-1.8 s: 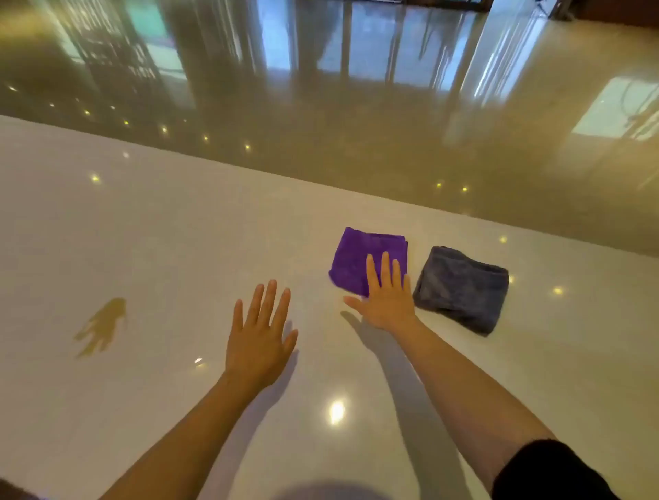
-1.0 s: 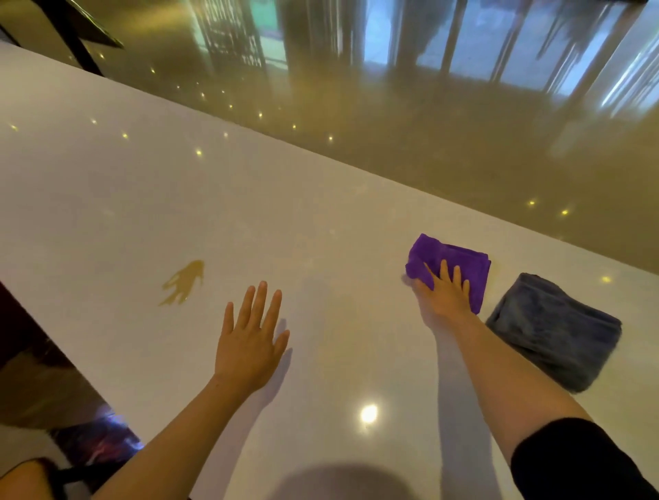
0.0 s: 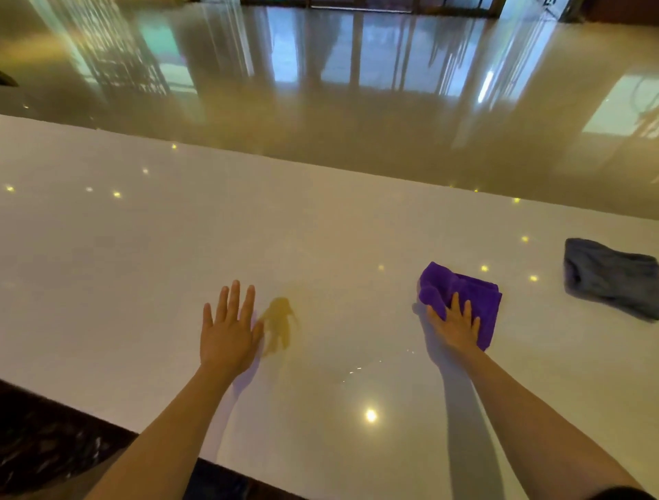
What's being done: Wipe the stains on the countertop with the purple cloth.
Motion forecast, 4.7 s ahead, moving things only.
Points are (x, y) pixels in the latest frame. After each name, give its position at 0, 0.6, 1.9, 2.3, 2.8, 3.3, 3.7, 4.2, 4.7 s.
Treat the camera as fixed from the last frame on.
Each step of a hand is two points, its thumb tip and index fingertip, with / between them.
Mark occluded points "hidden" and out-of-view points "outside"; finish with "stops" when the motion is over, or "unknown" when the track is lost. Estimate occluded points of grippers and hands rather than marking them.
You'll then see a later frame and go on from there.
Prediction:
purple cloth: (460, 301) (428, 307) (269, 325) (262, 345) (313, 370) (364, 338) (400, 301) (318, 285) (250, 343)
left hand: (259, 316)/(242, 285) (233, 324)/(222, 292) (206, 331)/(212, 309) stops
right hand: (429, 306)/(455, 296) (394, 308)/(422, 300) (240, 347)/(250, 320) (239, 380)/(243, 349) (295, 417)/(296, 375) (348, 372)/(361, 334) (375, 315)/(405, 297) (293, 305)/(307, 283) (232, 377)/(236, 342)

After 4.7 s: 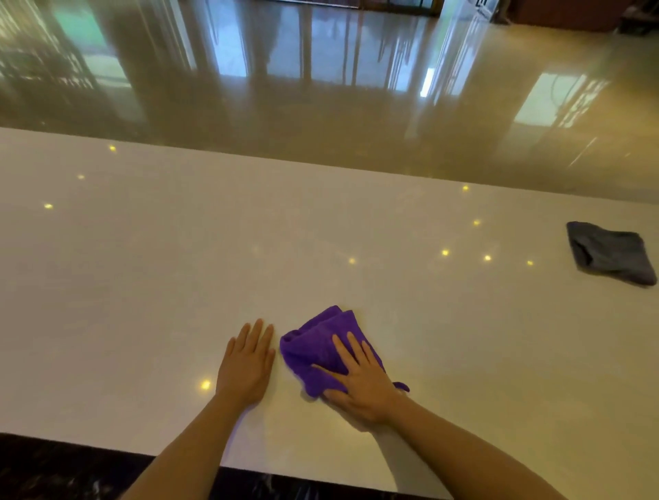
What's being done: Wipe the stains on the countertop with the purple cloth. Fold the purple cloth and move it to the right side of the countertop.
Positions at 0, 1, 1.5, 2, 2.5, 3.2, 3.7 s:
purple cloth: (329, 352) (407, 360) (408, 357) (448, 313) (526, 267) (511, 245) (515, 243)
left hand: (270, 346)/(267, 321) (393, 357)/(387, 336) (398, 330)/(394, 327) (452, 269)/(457, 267) (563, 236)/(548, 218) (530, 237)/(517, 207) (554, 235)/(543, 210)
right hand: (319, 389)/(310, 353) (425, 368)/(444, 355) (430, 352)/(436, 347) (473, 315)/(468, 309) (574, 260)/(573, 247) (556, 232)/(558, 210) (605, 233)/(624, 217)

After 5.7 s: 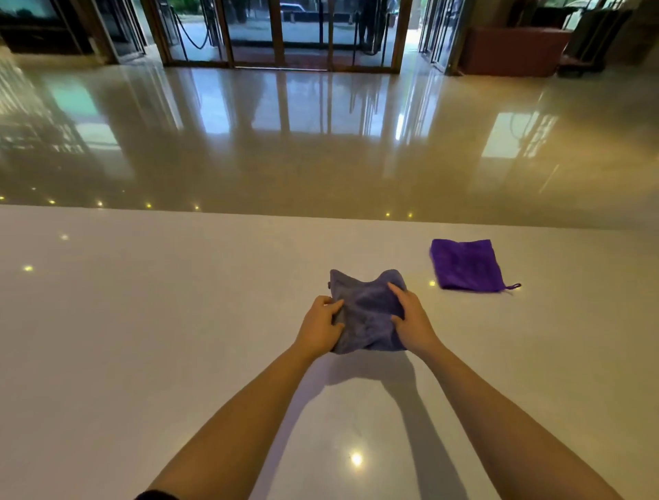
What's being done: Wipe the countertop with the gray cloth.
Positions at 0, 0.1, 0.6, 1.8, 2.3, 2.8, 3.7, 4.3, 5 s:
gray cloth: (367, 312) (361, 322) (378, 345) (378, 344) (294, 346) (232, 380) (302, 440) (398, 391) (380, 362)
left hand: (342, 314)/(340, 302) (337, 323)/(334, 310) (356, 356)/(356, 327) (188, 356)/(190, 337) (162, 371)/(167, 350) (132, 395)/(136, 372) (182, 391)/(185, 367) (201, 379)/(200, 357) (185, 388)/(188, 368)
right hand: (394, 317)/(390, 286) (389, 327)/(388, 293) (387, 330)/(405, 314) (344, 340)/(357, 320) (255, 349)/(266, 325) (193, 396)/(197, 369) (273, 488)/(279, 459) (378, 405)/(383, 380) (345, 369)/(350, 346)

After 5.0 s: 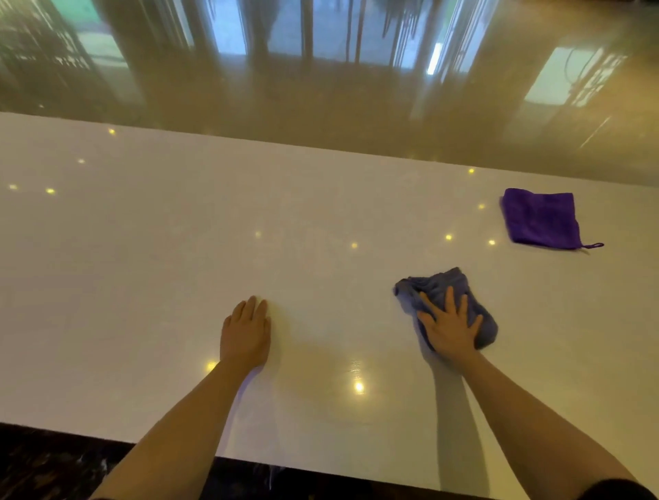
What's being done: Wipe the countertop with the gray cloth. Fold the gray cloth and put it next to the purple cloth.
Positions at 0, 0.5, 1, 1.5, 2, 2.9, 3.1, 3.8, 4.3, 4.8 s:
gray cloth: (447, 308) (320, 352) (367, 365) (502, 363) (496, 336) (326, 280) (308, 302) (424, 340) (433, 348) (452, 314)
left hand: (264, 316)/(261, 297) (263, 317)/(260, 299) (261, 327)/(260, 307) (260, 330)/(259, 307) (258, 316)/(258, 295) (256, 294)/(256, 281) (259, 293)/(256, 286) (318, 299)/(317, 283) (394, 315)/(385, 300) (404, 289)/(394, 279)
right hand: (416, 312)/(420, 290) (290, 391)/(294, 361) (357, 420)/(361, 376) (483, 368)/(490, 339) (459, 319)/(478, 310) (297, 290)/(301, 269) (281, 318)/(281, 295) (404, 355)/(399, 328) (448, 320)/(468, 296) (468, 294)/(465, 288)

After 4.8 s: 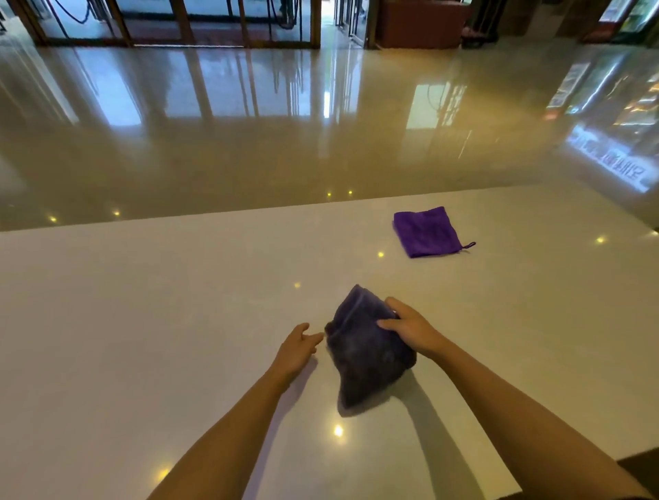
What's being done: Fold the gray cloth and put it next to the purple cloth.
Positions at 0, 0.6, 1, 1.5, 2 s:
gray cloth: (368, 345) (457, 259) (494, 239) (489, 223) (492, 225)
left hand: (319, 335)/(311, 326) (434, 261)/(407, 242) (475, 242)/(465, 229) (477, 232)/(463, 212) (471, 226)/(459, 209)
right hand: (376, 322)/(374, 317) (474, 240)/(466, 230) (522, 245)/(506, 227) (503, 227)/(503, 212) (514, 226)/(512, 214)

